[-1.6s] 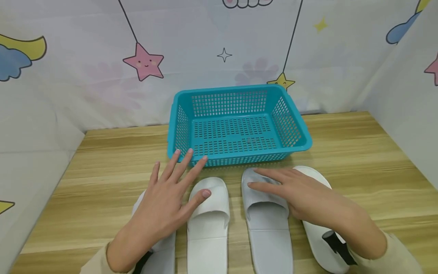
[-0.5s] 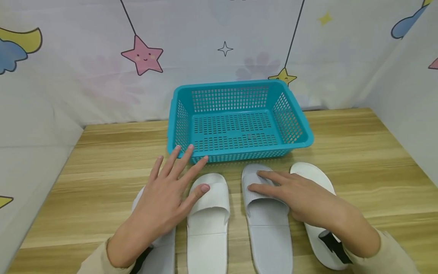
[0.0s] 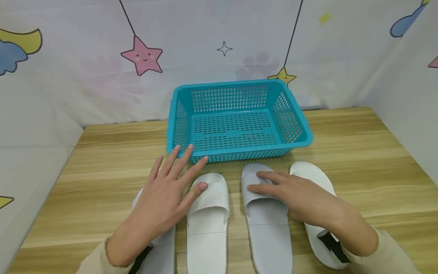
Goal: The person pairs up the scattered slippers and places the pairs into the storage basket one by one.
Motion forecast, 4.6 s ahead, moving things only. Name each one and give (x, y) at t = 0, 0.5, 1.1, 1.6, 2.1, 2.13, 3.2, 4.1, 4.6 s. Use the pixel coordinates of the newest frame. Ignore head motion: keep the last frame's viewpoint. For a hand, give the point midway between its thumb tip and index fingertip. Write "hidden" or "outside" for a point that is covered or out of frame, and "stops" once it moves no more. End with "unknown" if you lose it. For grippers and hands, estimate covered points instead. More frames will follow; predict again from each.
left hand: (203, 171) (199, 169) (191, 188) (181, 199) (162, 202) (162, 202) (145, 209) (151, 214) (146, 212)

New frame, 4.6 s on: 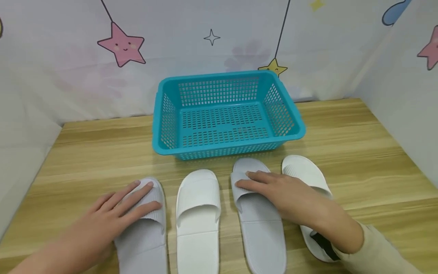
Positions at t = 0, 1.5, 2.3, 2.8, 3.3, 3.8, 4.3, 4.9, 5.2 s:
light gray slipper: (142, 242) (162, 236) (184, 228) (188, 227) (188, 233) (182, 228) stops
left hand: (132, 214) (143, 221) (161, 222) (163, 221) (163, 226) (155, 223) stops

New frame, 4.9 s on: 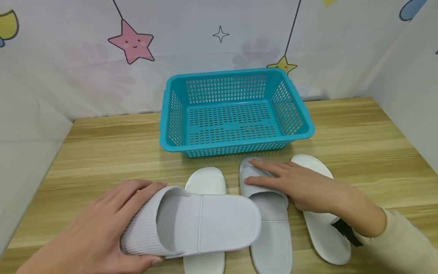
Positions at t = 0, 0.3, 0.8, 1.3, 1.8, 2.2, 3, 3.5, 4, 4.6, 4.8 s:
light gray slipper: (190, 224) (189, 223) (189, 223) (190, 223) (192, 222) (191, 220) (196, 214) (203, 212) (209, 208) (217, 207) (221, 206)
light gray slipper: (268, 215) (268, 215) (266, 219) (267, 221) (268, 225) (268, 219) (260, 206) (254, 204) (246, 203) (235, 206) (232, 206)
left hand: (164, 220) (163, 219) (164, 219) (165, 218) (165, 219) (165, 218) (168, 212) (176, 209) (182, 206) (191, 205) (195, 204)
right hand: (266, 184) (267, 185) (264, 187) (265, 188) (271, 192) (277, 195) (275, 198) (269, 199) (261, 197) (249, 201) (245, 200)

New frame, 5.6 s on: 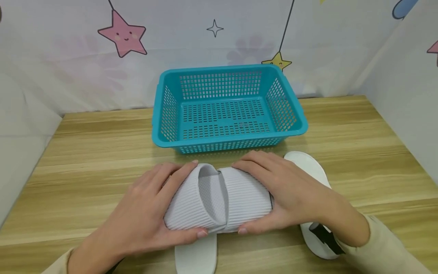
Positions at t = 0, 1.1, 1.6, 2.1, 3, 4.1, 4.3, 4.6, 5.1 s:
light gray slipper: (220, 199) (221, 195) (222, 183) (229, 170) (233, 146) (227, 118) (227, 119) (223, 120) (224, 115)
light gray slipper: (222, 203) (225, 199) (230, 186) (236, 175) (239, 152) (232, 125) (232, 126) (229, 127) (230, 122)
left hand: (199, 196) (199, 189) (184, 177) (165, 158) (169, 162) (168, 165) stops
right hand: (231, 197) (233, 192) (242, 181) (251, 169) (254, 147) (248, 122) (248, 123) (245, 124) (246, 118)

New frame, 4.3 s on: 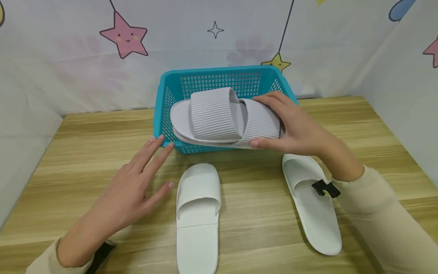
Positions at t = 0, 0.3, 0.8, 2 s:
light gray slipper: (228, 119) (224, 121) (226, 115) (226, 96)
light gray slipper: (233, 126) (230, 128) (231, 122) (231, 102)
right hand: (249, 123) (246, 124) (247, 118) (243, 100)

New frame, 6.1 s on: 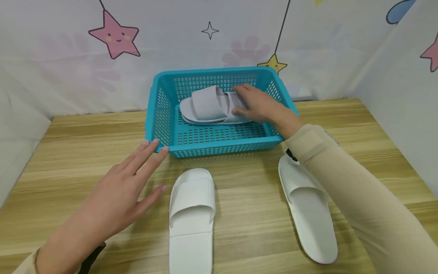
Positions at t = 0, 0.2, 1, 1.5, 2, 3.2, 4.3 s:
right hand: (229, 102) (230, 104) (231, 108) (228, 103) (228, 102) (259, 119) (294, 170)

